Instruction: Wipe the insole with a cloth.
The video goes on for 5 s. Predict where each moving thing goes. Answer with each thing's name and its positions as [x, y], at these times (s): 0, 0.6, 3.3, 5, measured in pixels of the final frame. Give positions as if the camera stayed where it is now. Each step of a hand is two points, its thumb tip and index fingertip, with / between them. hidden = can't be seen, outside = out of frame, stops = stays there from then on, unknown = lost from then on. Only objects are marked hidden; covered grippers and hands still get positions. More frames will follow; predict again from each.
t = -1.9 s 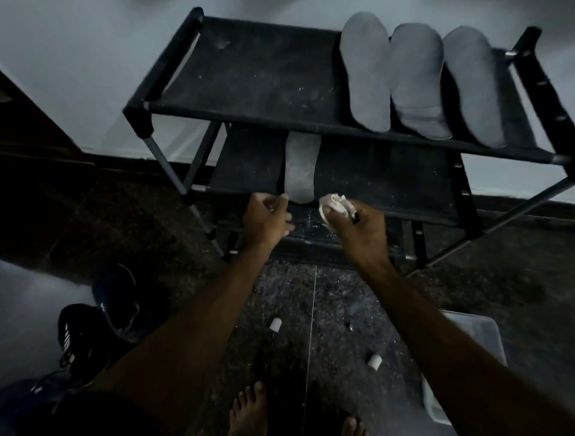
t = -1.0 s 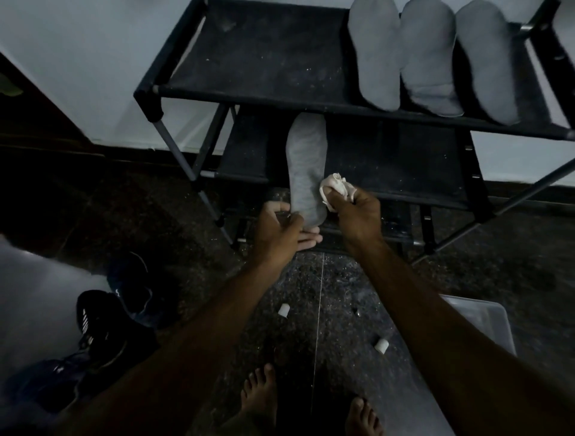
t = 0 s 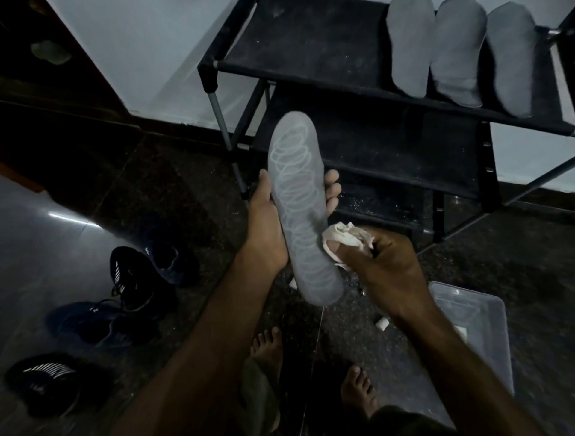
gray insole: [302, 209] [350, 240] [383, 262] [365, 273]
crumpled white cloth: [347, 241] [371, 197] [428, 176] [400, 182]
left hand: [264, 172]/[319, 177] [322, 181]/[346, 190] [381, 203]/[397, 222] [361, 189]/[391, 206]
right hand: [331, 244]/[328, 238] [358, 187]/[356, 191] [426, 172]/[416, 167] [393, 183]/[393, 179]

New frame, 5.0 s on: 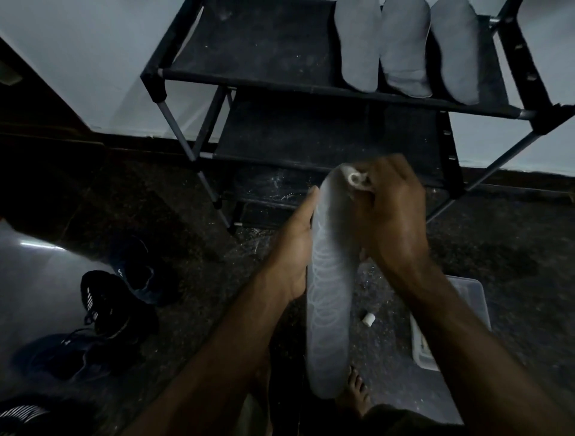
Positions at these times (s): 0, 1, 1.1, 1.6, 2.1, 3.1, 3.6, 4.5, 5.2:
gray insole: [332, 274] [336, 276] [328, 275] [321, 272] [328, 271] [337, 276] [329, 276] [328, 265] [329, 258]
crumpled white cloth: [358, 179] [362, 182] [324, 198] [315, 200] [334, 192] [364, 178] [334, 188] [345, 186] [349, 188]
left hand: [321, 189]/[353, 204] [317, 188]/[361, 205] [303, 184]/[346, 199] [290, 170]/[333, 193] [296, 176]/[343, 197] [324, 182]/[368, 197] [317, 184]/[359, 194] [307, 180]/[349, 190] [294, 179]/[336, 188]
right hand: [350, 181]/[351, 176] [358, 181]/[353, 185] [324, 196]/[319, 195] [309, 196]/[307, 200] [327, 188]/[329, 193] [362, 173]/[359, 177] [333, 187]/[332, 184] [335, 184]/[337, 182] [340, 182]/[342, 185]

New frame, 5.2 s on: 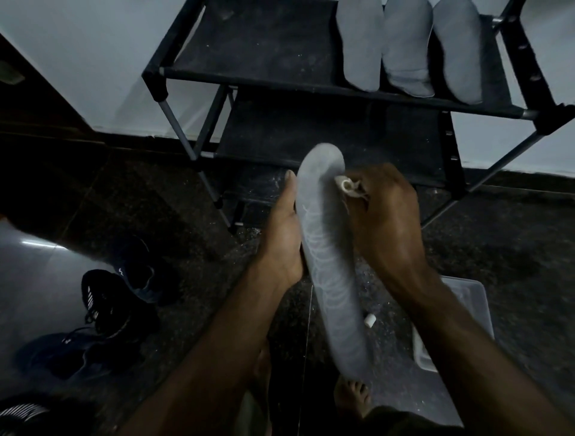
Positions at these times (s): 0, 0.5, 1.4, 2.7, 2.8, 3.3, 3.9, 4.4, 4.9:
gray insole: [330, 258] [327, 255] [314, 250] [314, 254] [306, 255] [317, 254] [306, 238] [314, 222] [318, 227]
crumpled white cloth: [350, 187] [339, 191] [317, 205] [318, 204] [301, 215] [321, 202] [333, 198] [347, 184] [344, 186]
left hand: [295, 178]/[338, 188] [293, 173]/[330, 181] [291, 171]/[325, 179] [299, 168]/[338, 184] [282, 172]/[329, 186] [286, 175]/[323, 181] [262, 165]/[313, 163] [274, 167]/[327, 170] [273, 168]/[325, 173]
right hand: [341, 182]/[343, 184] [328, 184]/[332, 192] [315, 200]/[311, 201] [308, 196]/[304, 209] [294, 209]/[290, 214] [314, 193]/[315, 211] [319, 197]/[315, 194] [336, 177]/[338, 186] [337, 180]/[340, 179]

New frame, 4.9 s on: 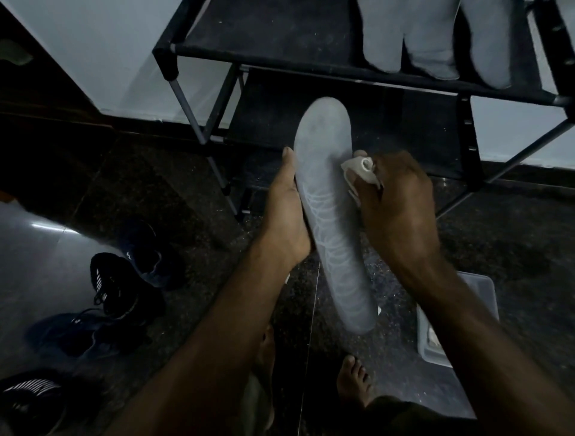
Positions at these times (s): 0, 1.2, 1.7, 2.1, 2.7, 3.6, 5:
gray insole: [331, 214] [327, 218] [315, 217] [313, 218] [319, 218] [328, 229] [324, 238]
crumpled white cloth: [360, 172] [353, 181] [337, 204] [331, 207] [332, 189] [327, 185] [317, 199]
left hand: [287, 152]/[340, 159] [286, 154]/[332, 163] [277, 154]/[329, 162] [277, 155]/[329, 163] [286, 154]/[324, 159] [306, 155]/[346, 168] [303, 162]/[349, 174]
right hand: [353, 165]/[356, 165] [344, 175]/[348, 171] [328, 202]/[338, 210] [323, 208]/[333, 213] [323, 187]/[333, 196] [317, 182]/[323, 187] [312, 197]/[307, 196]

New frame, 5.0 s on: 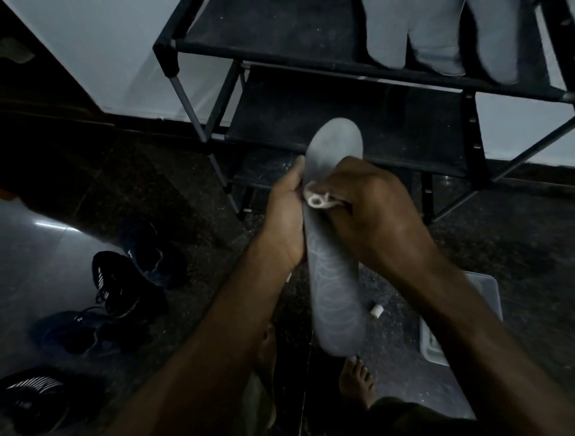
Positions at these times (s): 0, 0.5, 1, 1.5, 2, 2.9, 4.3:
gray insole: [327, 237] [326, 237] [353, 247] [316, 211] [318, 191] [313, 197] [306, 186]
crumpled white cloth: [320, 198] [321, 207] [358, 167] [346, 181] [349, 176] [341, 187] [322, 200]
left hand: [306, 160]/[352, 172] [305, 159]/[345, 172] [336, 166]/[370, 180] [279, 149]/[328, 155] [282, 144]/[344, 152] [281, 149]/[343, 169] [274, 146]/[343, 155]
right hand: [314, 196]/[309, 195] [314, 204]/[306, 206] [353, 162]/[352, 167] [335, 181]/[331, 183] [344, 170]/[341, 165] [334, 180]/[338, 191] [309, 200]/[319, 207]

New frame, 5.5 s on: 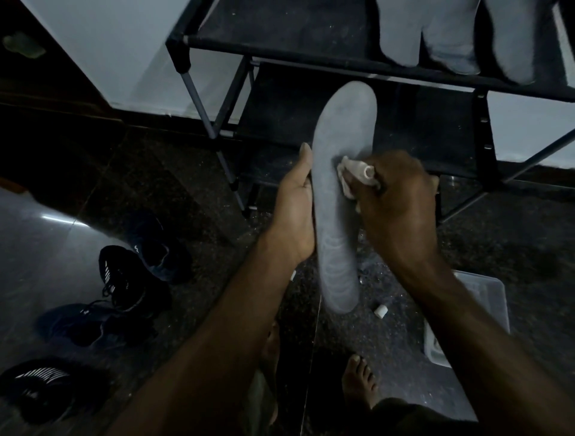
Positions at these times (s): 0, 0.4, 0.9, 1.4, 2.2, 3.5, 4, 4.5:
gray insole: [336, 196] [336, 194] [342, 196] [330, 196] [335, 199] [321, 166] [306, 162] [308, 159]
crumpled white cloth: [357, 173] [354, 172] [366, 171] [343, 179] [352, 177] [365, 174] [322, 198] [334, 188]
left hand: [308, 149]/[354, 158] [307, 148]/[352, 157] [313, 152]/[357, 160] [303, 148]/[351, 157] [307, 153]/[350, 160] [289, 143]/[344, 146] [272, 144]/[335, 142] [276, 143]/[339, 143]
right hand: [348, 167]/[352, 179] [352, 163]/[348, 178] [361, 162]/[360, 168] [331, 178]/[329, 181] [341, 172]/[342, 187] [356, 168]/[354, 161] [312, 194]/[315, 201] [325, 186]/[326, 187]

